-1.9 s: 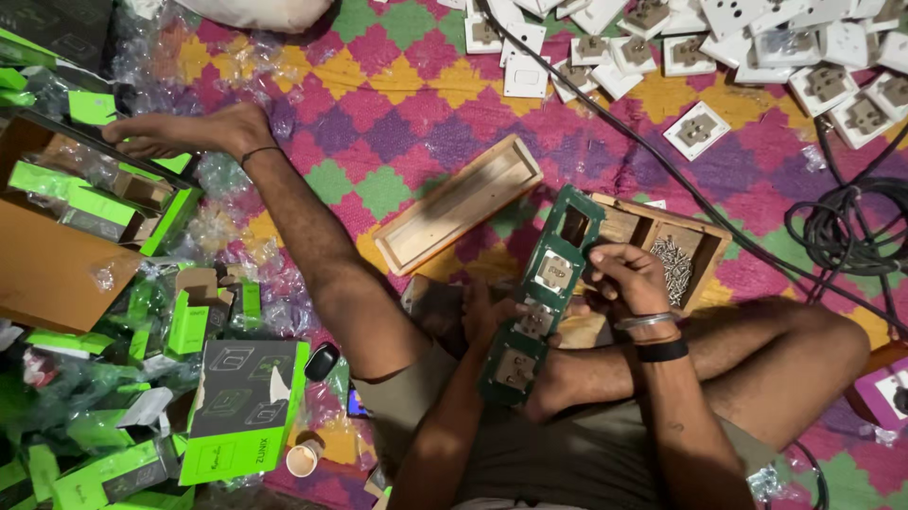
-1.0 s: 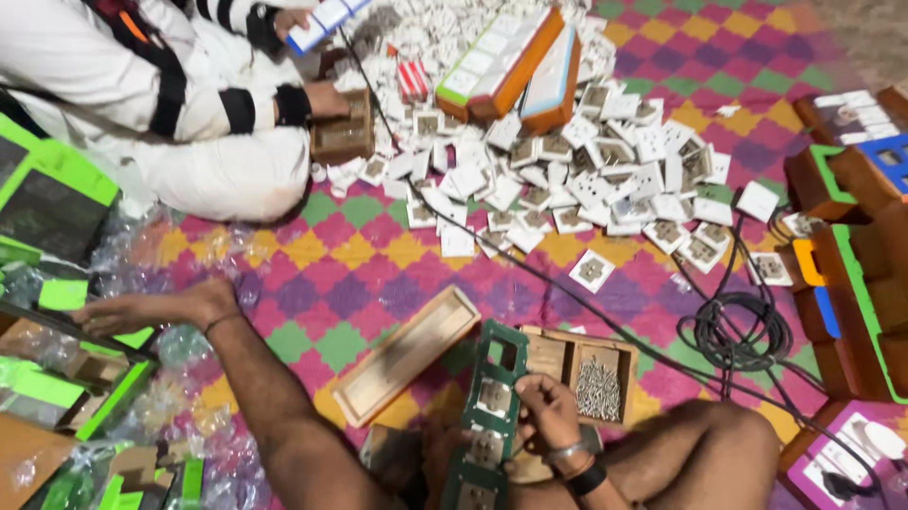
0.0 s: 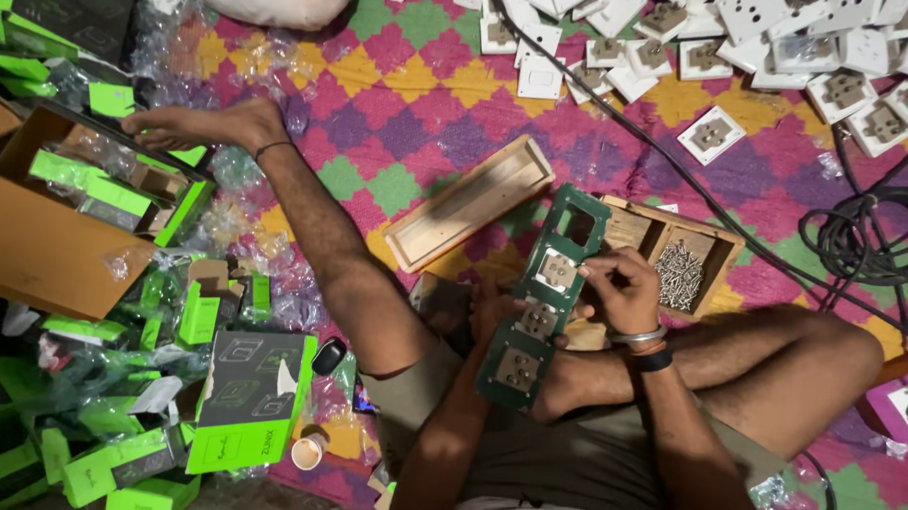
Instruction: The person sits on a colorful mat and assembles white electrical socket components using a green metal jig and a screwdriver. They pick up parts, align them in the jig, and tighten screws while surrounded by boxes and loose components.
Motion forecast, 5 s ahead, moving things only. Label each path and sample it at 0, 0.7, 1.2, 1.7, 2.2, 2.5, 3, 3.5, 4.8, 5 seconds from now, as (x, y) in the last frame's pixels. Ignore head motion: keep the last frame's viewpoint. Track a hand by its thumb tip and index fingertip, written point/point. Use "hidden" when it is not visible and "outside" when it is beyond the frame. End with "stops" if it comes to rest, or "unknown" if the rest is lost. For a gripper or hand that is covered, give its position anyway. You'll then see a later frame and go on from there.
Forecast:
green switchboard plate with white modules: (546, 296) (538, 291) (528, 291) (536, 294) (543, 312) (543, 313) (544, 316) (549, 321) (541, 312) (544, 313)
left hand: (498, 297)/(491, 262) (509, 286)/(562, 265) (508, 294)/(553, 276) (521, 299)/(527, 283) (524, 331)/(545, 278) (535, 333)/(552, 272) (540, 331)/(556, 269) (549, 338)/(562, 273) (533, 330)/(547, 274) (541, 333)/(558, 273)
right hand: (585, 269)/(590, 262) (592, 279)/(591, 249) (596, 266)/(598, 257) (592, 268)/(591, 259) (573, 273)/(573, 265) (575, 273)/(570, 269) (571, 274)/(574, 268) (583, 267)/(587, 271) stops

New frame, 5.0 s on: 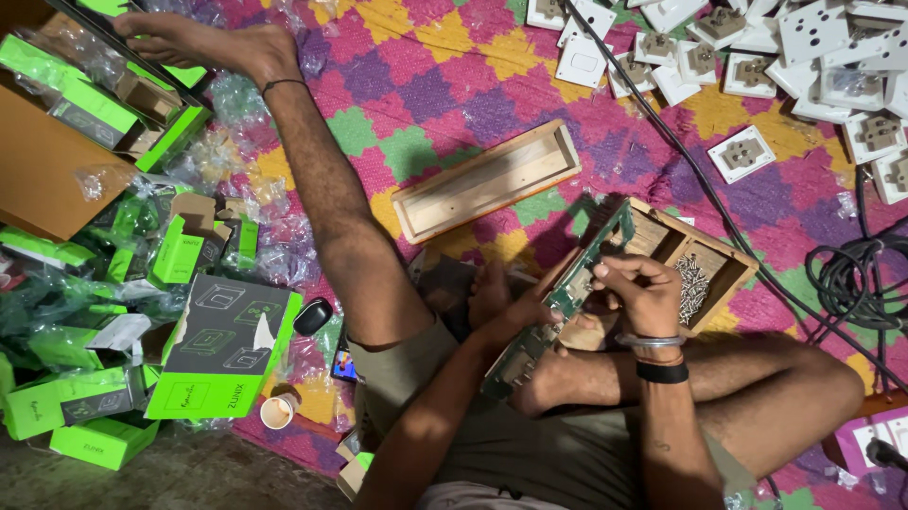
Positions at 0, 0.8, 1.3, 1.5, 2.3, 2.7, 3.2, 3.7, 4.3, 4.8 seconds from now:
green switchboard plate with white modules: (559, 299) (563, 302) (563, 300) (570, 304) (583, 306) (589, 276) (566, 250) (572, 252) (576, 255) (567, 252)
left hand: (555, 319)/(579, 260) (561, 319)/(580, 258) (562, 318)/(579, 258) (567, 330)/(588, 257) (559, 333)/(592, 275) (520, 306)/(538, 259) (504, 297)/(545, 284) (521, 299)/(549, 247) (534, 295)/(556, 248) (523, 279)/(566, 268)
right hand: (600, 268)/(603, 260) (601, 266)/(598, 262) (600, 270)/(604, 265) (612, 256)/(616, 257) (624, 252)/(651, 256) (679, 237)/(691, 238) (609, 274)/(613, 266) (614, 271)/(614, 265) (606, 265)/(600, 261) (606, 275)/(603, 266)

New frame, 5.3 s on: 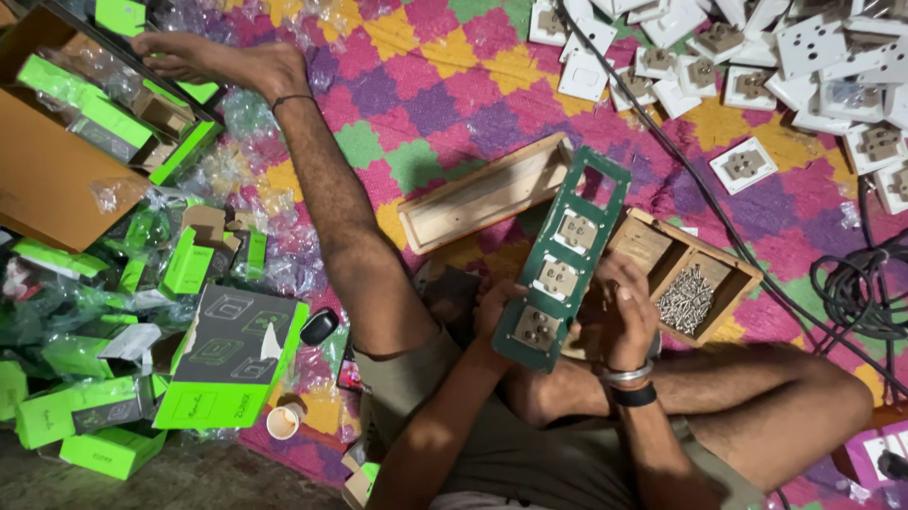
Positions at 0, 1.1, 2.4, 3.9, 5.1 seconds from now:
green switchboard plate with white modules: (565, 258) (585, 261) (595, 270) (643, 285) (632, 280)
left hand: (520, 285)/(566, 276) (545, 293)/(549, 263) (566, 303)/(592, 252) (585, 369)/(605, 324) (453, 285)/(409, 245)
right hand: (616, 288)/(596, 274) (633, 268)/(637, 260) (607, 268)/(613, 261) (685, 267)/(678, 303) (742, 288)/(706, 301)

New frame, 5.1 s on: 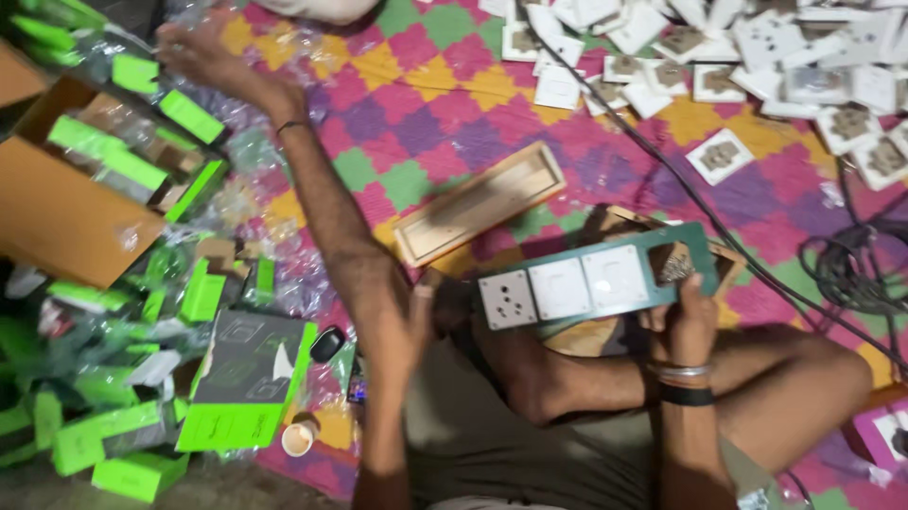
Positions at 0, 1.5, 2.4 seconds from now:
green switchboard plate with white modules: (596, 280) (546, 321) (540, 307)
white five-pin socket module: (768, 40) (780, 31) (603, 282)
left hand: (428, 295)/(385, 261) (545, 327)/(542, 264) (542, 344)/(540, 264)
right hand: (694, 277)/(665, 293) (767, 27)/(776, 17) (629, 290)/(619, 262)

